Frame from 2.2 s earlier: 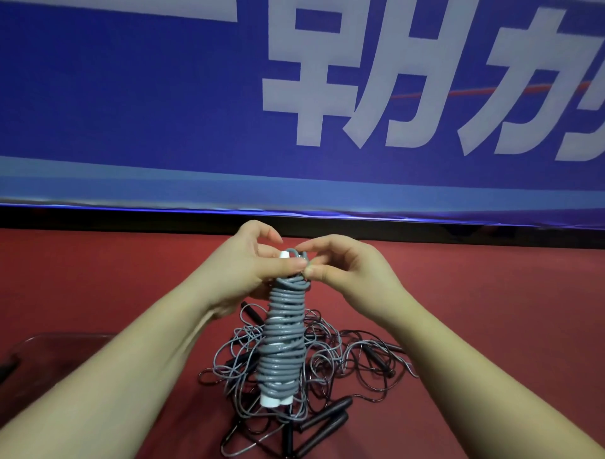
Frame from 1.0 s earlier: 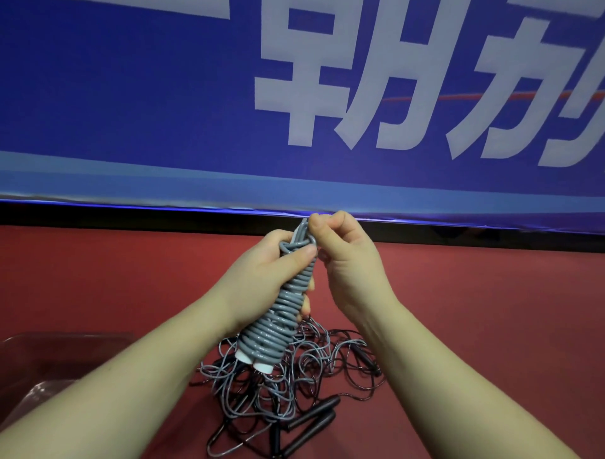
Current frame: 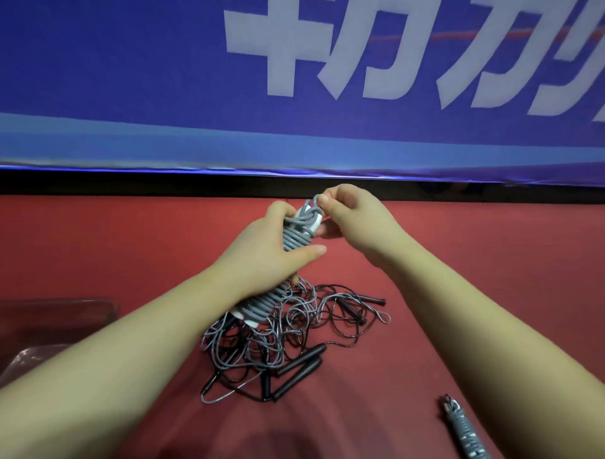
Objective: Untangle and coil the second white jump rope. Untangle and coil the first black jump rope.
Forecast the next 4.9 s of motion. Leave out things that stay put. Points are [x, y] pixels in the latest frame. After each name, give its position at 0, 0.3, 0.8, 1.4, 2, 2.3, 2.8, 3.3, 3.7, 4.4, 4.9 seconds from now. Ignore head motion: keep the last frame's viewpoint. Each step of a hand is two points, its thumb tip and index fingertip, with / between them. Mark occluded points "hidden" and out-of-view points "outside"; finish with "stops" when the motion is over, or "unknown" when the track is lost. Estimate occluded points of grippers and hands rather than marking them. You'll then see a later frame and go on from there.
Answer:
coiled gray jump rope with white handles: [282, 265] [285, 263] [342, 295] [505, 409] [494, 431] [436, 449] stops
black jump rope with thick handles: [297, 369] [297, 369] [297, 369] [297, 369] [297, 369] [297, 369] [297, 369] [297, 369] [259, 337] [244, 163] [255, 191]
left hand: [326, 248]/[301, 224] [310, 245]/[296, 214] [324, 274]/[324, 272] [436, 403]/[431, 400] [432, 436]/[426, 433] [381, 402]/[374, 398] [247, 377]/[240, 377] [219, 324]/[219, 329] [200, 317]/[197, 310] [259, 129]/[265, 155] outside/[228, 19]
right hand: [317, 196]/[315, 208] [321, 190]/[319, 202] [343, 225]/[341, 230] [450, 395]/[445, 400] [451, 438]/[443, 425] [415, 410]/[416, 401] [320, 396]/[318, 384] [278, 301]/[281, 289] [234, 283]/[233, 290] outside [231, 233]/[240, 258]

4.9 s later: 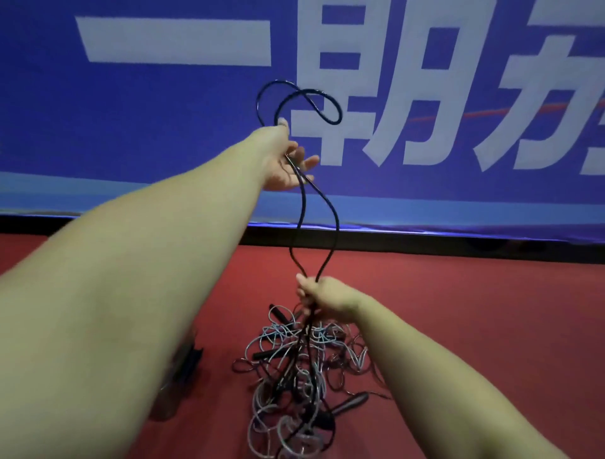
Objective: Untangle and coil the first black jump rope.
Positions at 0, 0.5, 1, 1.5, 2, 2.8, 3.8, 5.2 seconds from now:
black jump rope with thick handles: [312, 246] [318, 239] [329, 261] [303, 277] [322, 273] [307, 308] [312, 307] [295, 304]
left hand: [286, 120]/[303, 147] [318, 263]/[325, 266] [347, 257]/[351, 264] [329, 147]/[333, 166] [322, 260]/[333, 274] [306, 229]/[315, 246] [325, 248]/[328, 259] [279, 254]/[293, 265]
right hand: [292, 275]/[298, 294] [340, 132]/[332, 140] [353, 141]/[339, 153] [298, 278]/[301, 279] [333, 169]/[333, 182] [300, 327]/[302, 336] [316, 358]/[305, 347] [327, 201]/[319, 206]

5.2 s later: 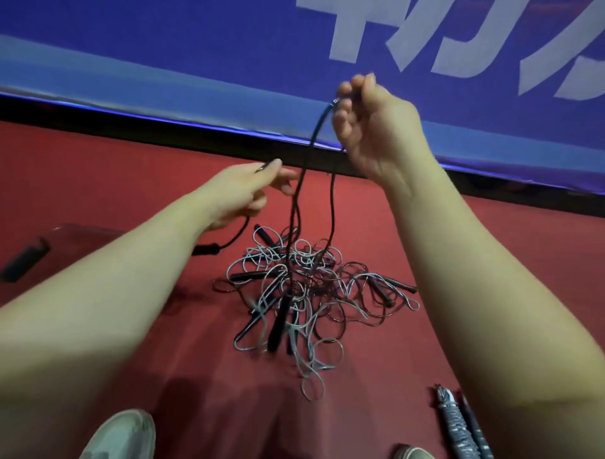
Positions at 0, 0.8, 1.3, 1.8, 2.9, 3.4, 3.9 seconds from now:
black jump rope with thick handles: [295, 227] [298, 247] [296, 261] [285, 281] [294, 214] [298, 200] [274, 198]
left hand: [279, 159]/[297, 177] [334, 174]/[343, 188] [308, 162]/[322, 177] [279, 174]/[272, 201] [284, 222]/[286, 209] [310, 205]/[313, 194] [275, 202]/[282, 198]
right hand: [362, 81]/[352, 85] [328, 259]/[318, 244] [296, 252]/[285, 244] [284, 233]/[278, 248] [328, 198]/[321, 199] [322, 178]/[315, 177] [335, 191]/[326, 199]

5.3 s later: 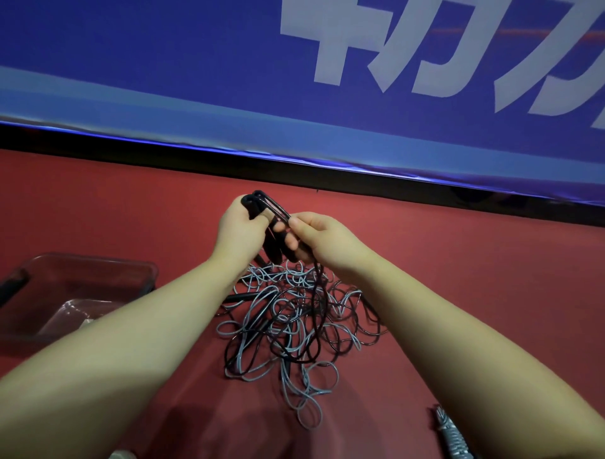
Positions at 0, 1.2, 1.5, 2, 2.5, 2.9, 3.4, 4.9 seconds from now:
black jump rope with thick handles: [268, 227] [255, 212] [250, 209] [245, 213] [248, 198] [246, 192] [247, 196] [250, 214]
left hand: [267, 214]/[269, 204] [240, 193]/[242, 179] [237, 184]/[236, 173] [236, 198]/[237, 181] [230, 183]/[228, 167] [229, 174]/[225, 157] [235, 177]/[239, 162] [243, 208]/[248, 201]
right hand: [291, 219]/[276, 231] [297, 226]/[289, 233] [291, 242]/[281, 252] [280, 215]/[269, 220] [287, 214]/[289, 200] [284, 210]/[274, 206] [282, 218]/[275, 214] [294, 210]/[281, 220]

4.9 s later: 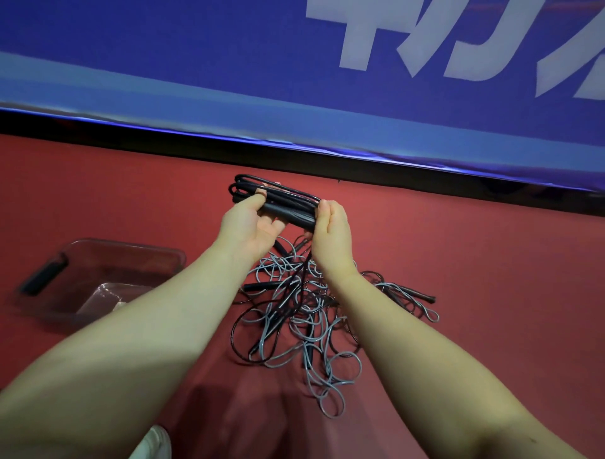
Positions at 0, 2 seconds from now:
black jump rope with thick handles: [279, 203] [303, 276]
left hand: [271, 197]/[276, 189] [311, 266]/[321, 269]
right hand: [324, 199]/[311, 209] [319, 221]/[318, 222]

